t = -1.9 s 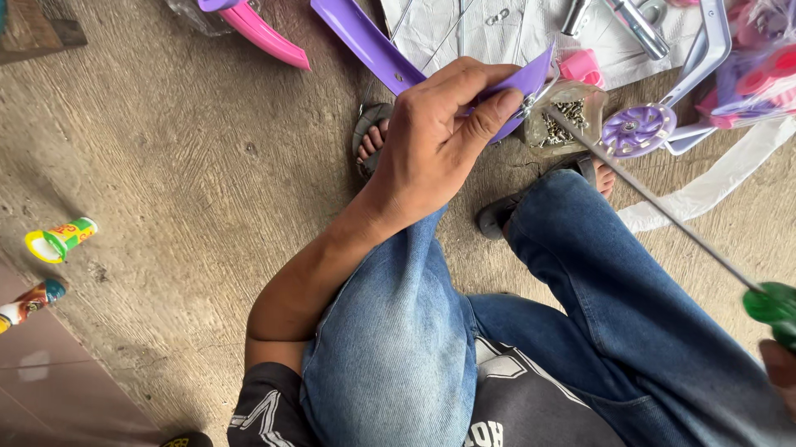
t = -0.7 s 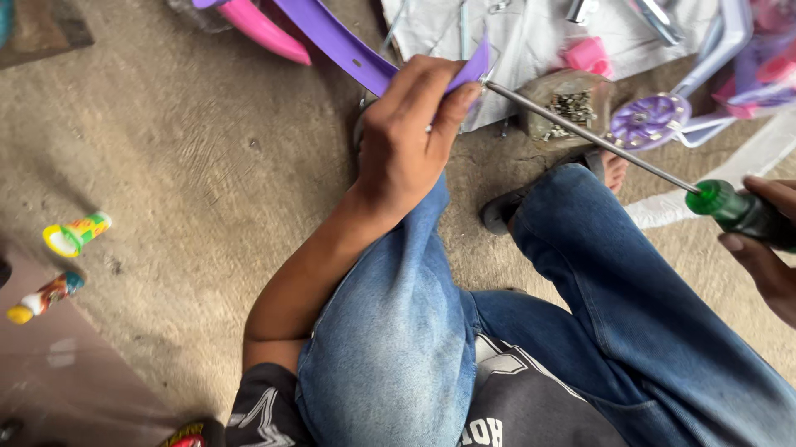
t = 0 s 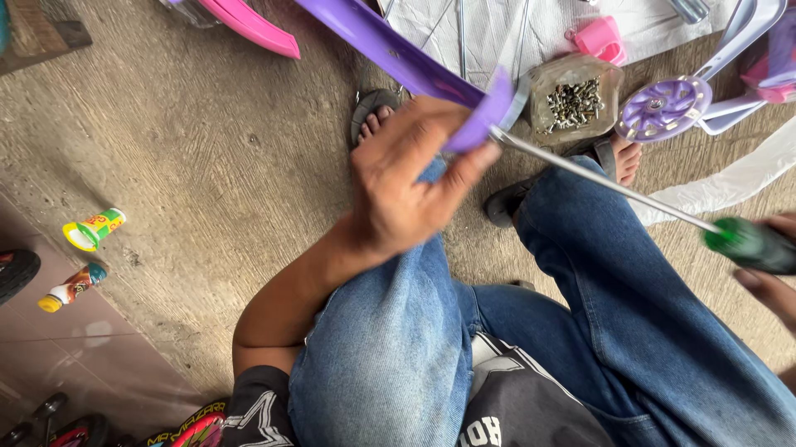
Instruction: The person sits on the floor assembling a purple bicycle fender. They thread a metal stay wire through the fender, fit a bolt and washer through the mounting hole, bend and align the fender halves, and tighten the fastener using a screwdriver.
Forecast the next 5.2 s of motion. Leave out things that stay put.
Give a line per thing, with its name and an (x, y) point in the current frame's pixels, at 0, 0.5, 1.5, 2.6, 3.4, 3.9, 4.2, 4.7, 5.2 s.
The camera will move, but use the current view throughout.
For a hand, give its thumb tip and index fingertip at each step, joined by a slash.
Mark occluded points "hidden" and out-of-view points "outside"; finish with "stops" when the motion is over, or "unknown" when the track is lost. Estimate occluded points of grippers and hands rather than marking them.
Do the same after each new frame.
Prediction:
purple bicycle fender with wire stay: (392, 55) (539, 103) (409, 28) (402, 30) (374, 23) (379, 28) (378, 31) stops
green-handled screwdriver: (659, 206) (758, 287) (665, 177) (640, 162) (574, 117) (575, 118) (565, 134) (576, 141) (575, 140)
left hand: (503, 143)/(493, 115) (568, 263)/(593, 240) (473, 98)/(456, 69) (451, 74)/(441, 48) (421, 49)/(411, 20) (427, 54)/(417, 28) (428, 57)/(416, 31) (435, 62)/(425, 43) (430, 62)/(423, 42)
right hand: (723, 265)/(756, 230) (747, 262)/(770, 231) (743, 252)/(747, 233) (712, 237)/(745, 209) (666, 186)/(675, 156) (652, 178)/(664, 157) (657, 208)/(659, 170) (675, 214)/(675, 172) (699, 204)/(690, 166)

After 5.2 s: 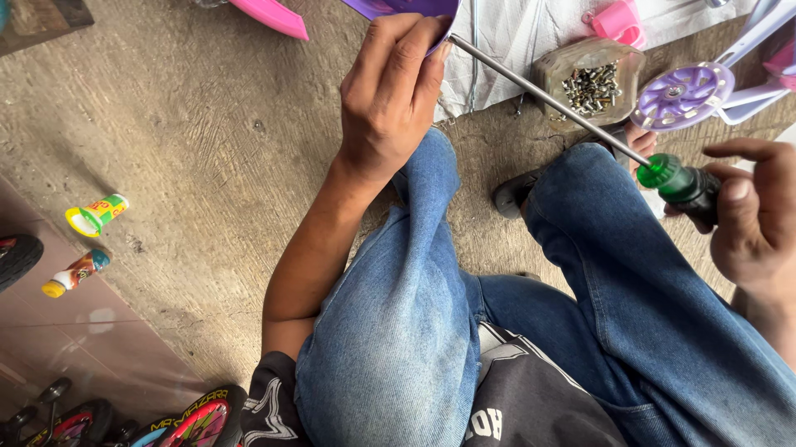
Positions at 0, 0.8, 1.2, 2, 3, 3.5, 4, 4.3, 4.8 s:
purple bicycle fender with wire stay: (398, 6) outside outside (378, 1) (403, 5) (378, 33) (388, 42) (361, 37) (363, 29)
green-handled screwdriver: (591, 127) (580, 135) (572, 129) (570, 144) (581, 141) (627, 113) (618, 116) (640, 121) (595, 166)
left hand: (445, 40)/(438, 17) (429, 40)/(422, 11) (419, 40)/(412, 21) (411, 40)/(404, 35) (368, 17)/outside (402, 97)/(418, 72) (459, 109)/(467, 83) (456, 93)/(445, 54) (456, 70)/(456, 36)
right hand: (721, 192)/(711, 154) (643, 210)/(700, 161) (643, 193)/(679, 159) (641, 218)/(681, 170) (668, 217)/(667, 174) (673, 183)/(661, 150) (670, 183)/(658, 155) (691, 196)/(681, 166) (671, 219)/(666, 195)

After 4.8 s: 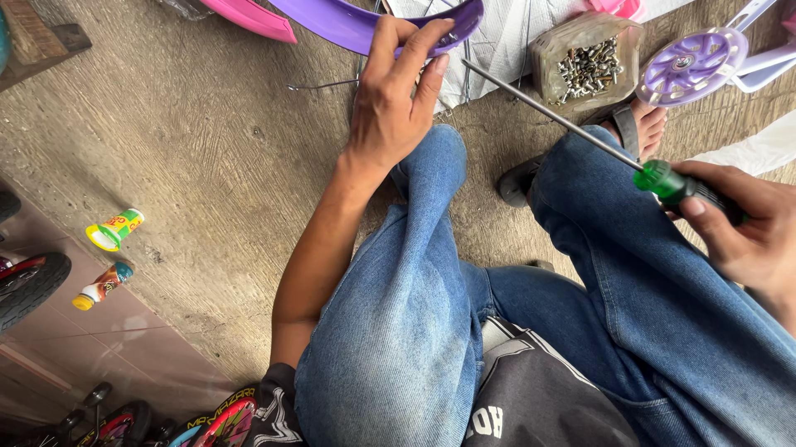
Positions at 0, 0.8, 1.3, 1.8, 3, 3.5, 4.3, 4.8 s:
purple bicycle fender with wire stay: (346, 25) (340, 21) (342, 25) (344, 30) (319, 29) (311, 28) (293, 21) (286, 18)
green-handled screwdriver: (603, 145) (598, 134) (600, 137) (603, 142) (575, 140) (574, 129) (577, 119) (552, 125)
left hand: (446, 59)/(443, 23) (440, 46)/(443, 13) (443, 46)/(447, 9) (443, 47)/(446, 7) (419, 38)/outside (406, 31)/outside (392, 21)/outside (387, 26)/outside
right hand: (688, 197)/(682, 171) (679, 194)/(680, 163) (688, 201)/(686, 167) (679, 215)/(698, 169) (661, 216)/(664, 177) (677, 209)/(646, 176) (659, 216)/(699, 168) (663, 217)/(636, 194)

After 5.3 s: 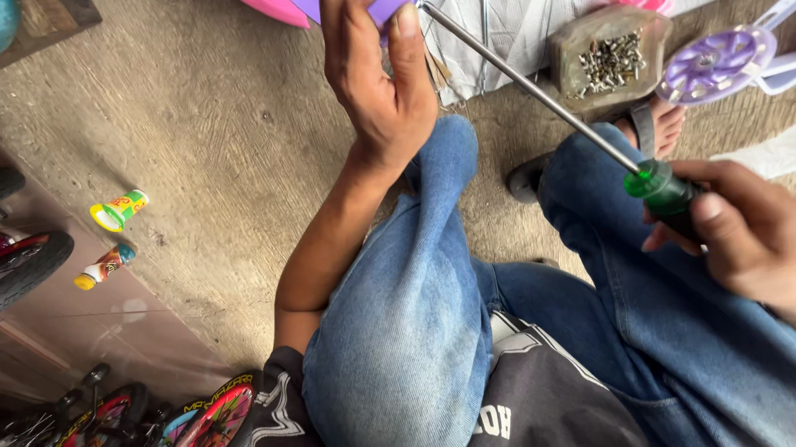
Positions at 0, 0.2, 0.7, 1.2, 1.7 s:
purple bicycle fender with wire stay: (311, 7) outside outside outside outside
green-handled screwdriver: (572, 120) (575, 125) (658, 118) (633, 132) (638, 133)
left hand: (407, 8)/outside (407, 4)/outside (432, 17)/outside (452, 12)/outside (449, 16)/outside
right hand: (699, 197)/(666, 169) (713, 166)/(645, 192) (758, 240)/(724, 196) (738, 232)/(736, 186) (708, 241)/(767, 188)

